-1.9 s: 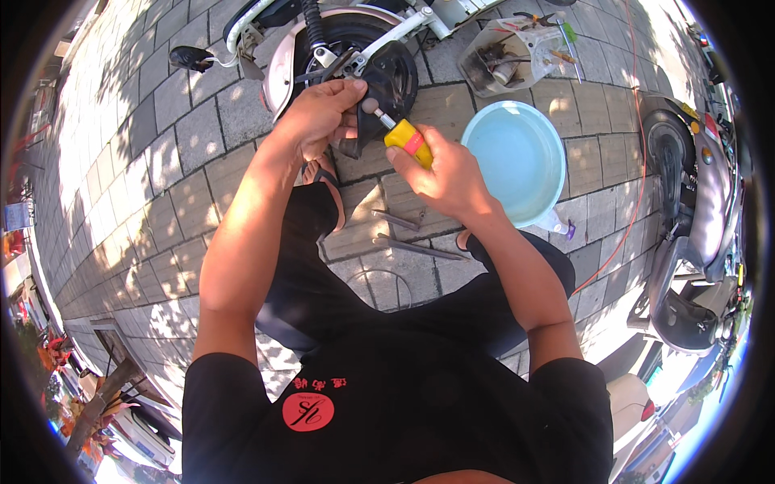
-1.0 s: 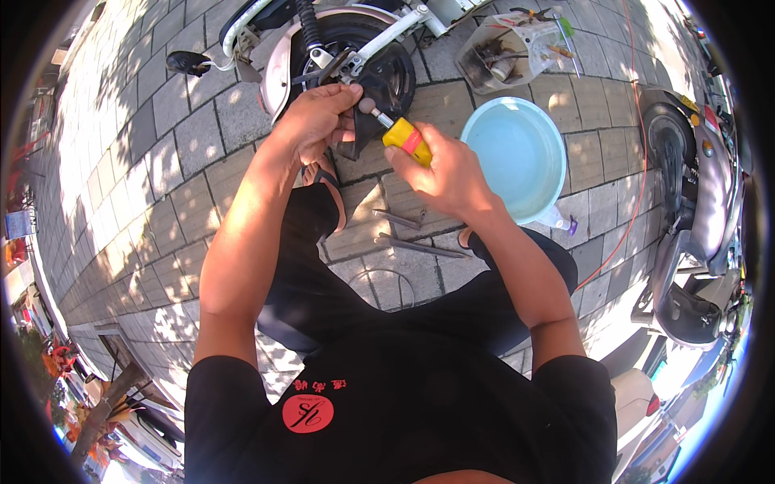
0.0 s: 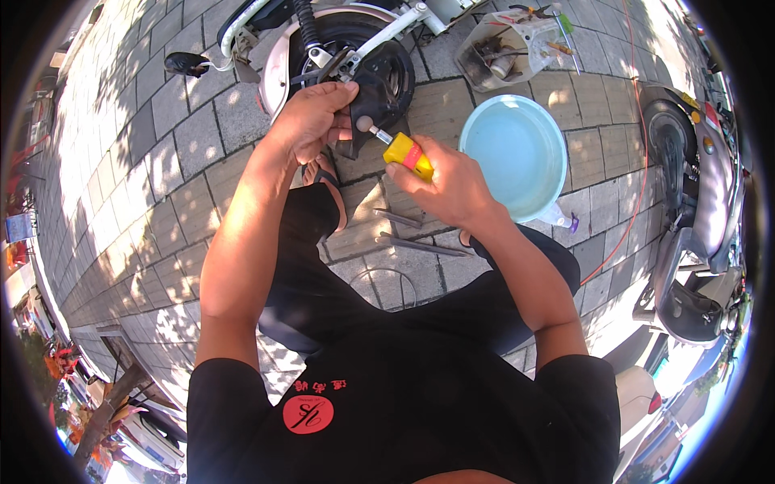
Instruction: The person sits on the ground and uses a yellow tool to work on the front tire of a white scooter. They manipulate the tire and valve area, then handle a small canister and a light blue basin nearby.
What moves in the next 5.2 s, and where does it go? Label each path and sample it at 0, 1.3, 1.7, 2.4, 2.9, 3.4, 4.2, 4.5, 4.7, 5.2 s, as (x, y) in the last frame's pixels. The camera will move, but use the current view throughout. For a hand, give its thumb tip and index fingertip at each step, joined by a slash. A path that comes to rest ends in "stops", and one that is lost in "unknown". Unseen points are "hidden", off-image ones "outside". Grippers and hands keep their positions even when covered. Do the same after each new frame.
yellow rotary grinding tool: (403, 150) (403, 139) (414, 131) (403, 138) (404, 141) (406, 133) (425, 125) (415, 123) (406, 127) (410, 135)
right hand: (395, 170)/(414, 144) (392, 158)/(412, 149) (400, 149)/(418, 142) (392, 158)/(411, 143) (393, 158)/(412, 147) (394, 153)/(414, 147) (410, 143)/(429, 137) (404, 141)/(422, 128) (396, 146)/(412, 127) (400, 156)/(417, 138)

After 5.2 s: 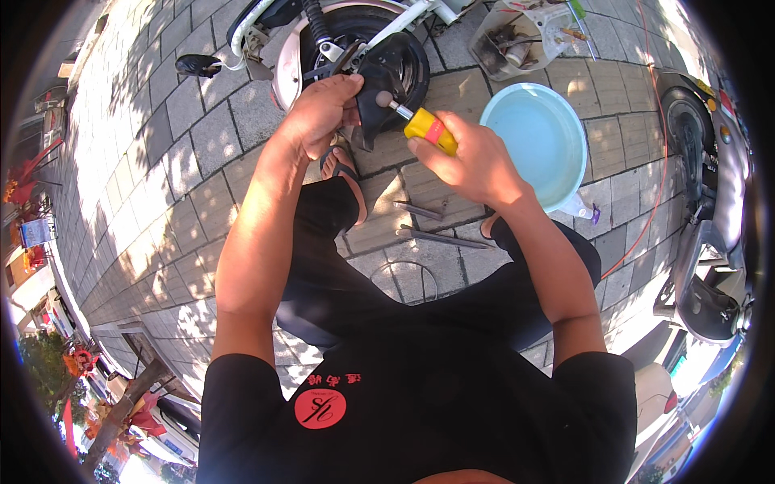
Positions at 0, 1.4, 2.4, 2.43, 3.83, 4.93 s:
left hand: (357, 75)/(374, 89) (361, 75)/(379, 87) (352, 68)/(370, 73) stops

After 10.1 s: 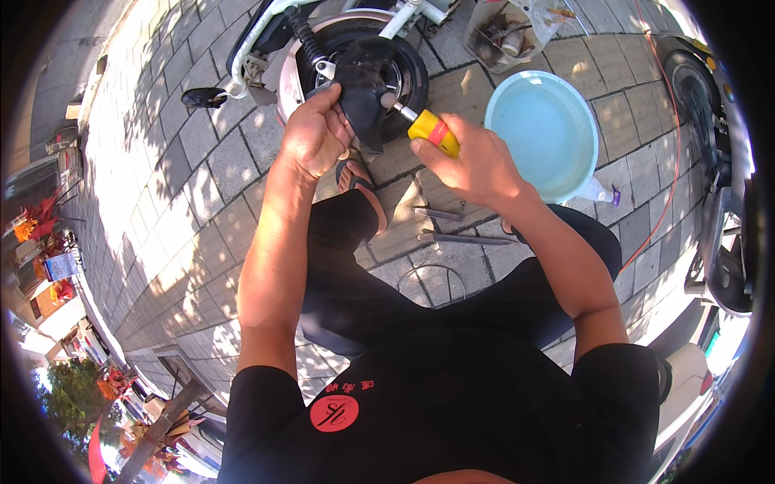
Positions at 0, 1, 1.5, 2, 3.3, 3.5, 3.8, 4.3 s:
yellow rotary grinding tool: (429, 128) (420, 136) (414, 131) (412, 127) (412, 130) (419, 127) (430, 126) (414, 132)
black rubber inner tube: (366, 88) (372, 87) (375, 87) stops
left hand: (335, 85)/(362, 80) (341, 81)/(361, 81) (348, 82)/(368, 81) (352, 82)/(373, 85) stops
right hand: (418, 151)/(437, 134) (409, 158)/(428, 139) (404, 153)/(424, 131) (401, 148)/(421, 121) (403, 150)/(422, 132) (408, 149)/(427, 132) (418, 147)/(436, 120) (404, 151)/(423, 128)

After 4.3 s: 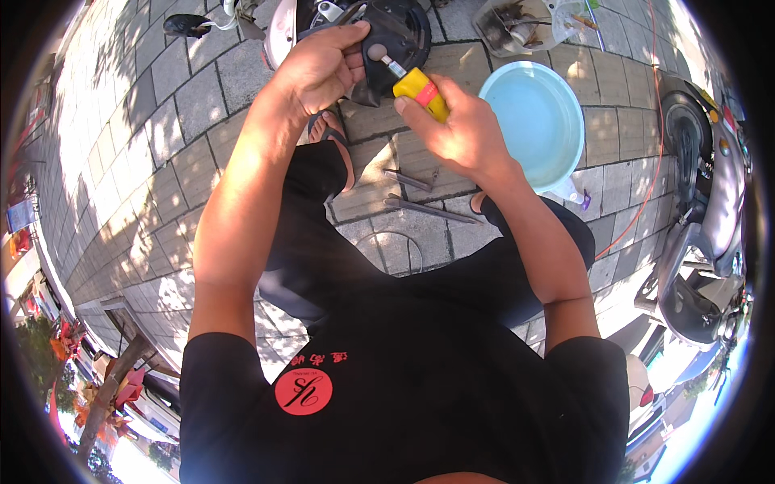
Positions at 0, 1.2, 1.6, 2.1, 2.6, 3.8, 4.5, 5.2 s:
yellow rotary grinding tool: (417, 88) (429, 77) (416, 81) (416, 83) (416, 84) (422, 88) (414, 99) (425, 95)
black rubber inner tube: (387, 40) (391, 40) (391, 40) (391, 42) (389, 43) (375, 36) stops
left hand: (364, 22)/(384, 27) (364, 21)/(384, 25) (365, 22)/(383, 27) (366, 23)/(381, 29) (358, 23)/(381, 28) (340, 23)/(363, 25) (338, 22)/(360, 23) (346, 20)/(370, 20)

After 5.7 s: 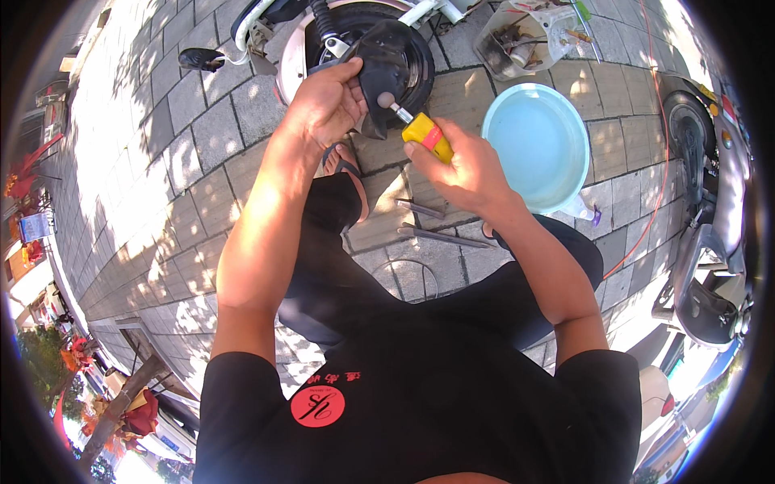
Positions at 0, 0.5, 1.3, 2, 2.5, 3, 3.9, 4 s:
yellow rotary grinding tool: (423, 132) (416, 130) (410, 120) (414, 131) (439, 173) (443, 162) (434, 133) (427, 139)
left hand: (355, 58)/(378, 60) (353, 59)/(375, 60) (355, 58)/(375, 59) (351, 57)/(375, 59) (341, 60)/(361, 59) (343, 66)/(373, 70) (360, 63)/(388, 67) (360, 64)/(389, 67)
right hand: (409, 147)/(427, 127) (405, 148)/(422, 135) (398, 134)/(418, 123) (406, 146)/(424, 130) (432, 193)/(449, 167) (436, 182)/(446, 156) (417, 151)/(433, 137) (418, 152)/(433, 137)

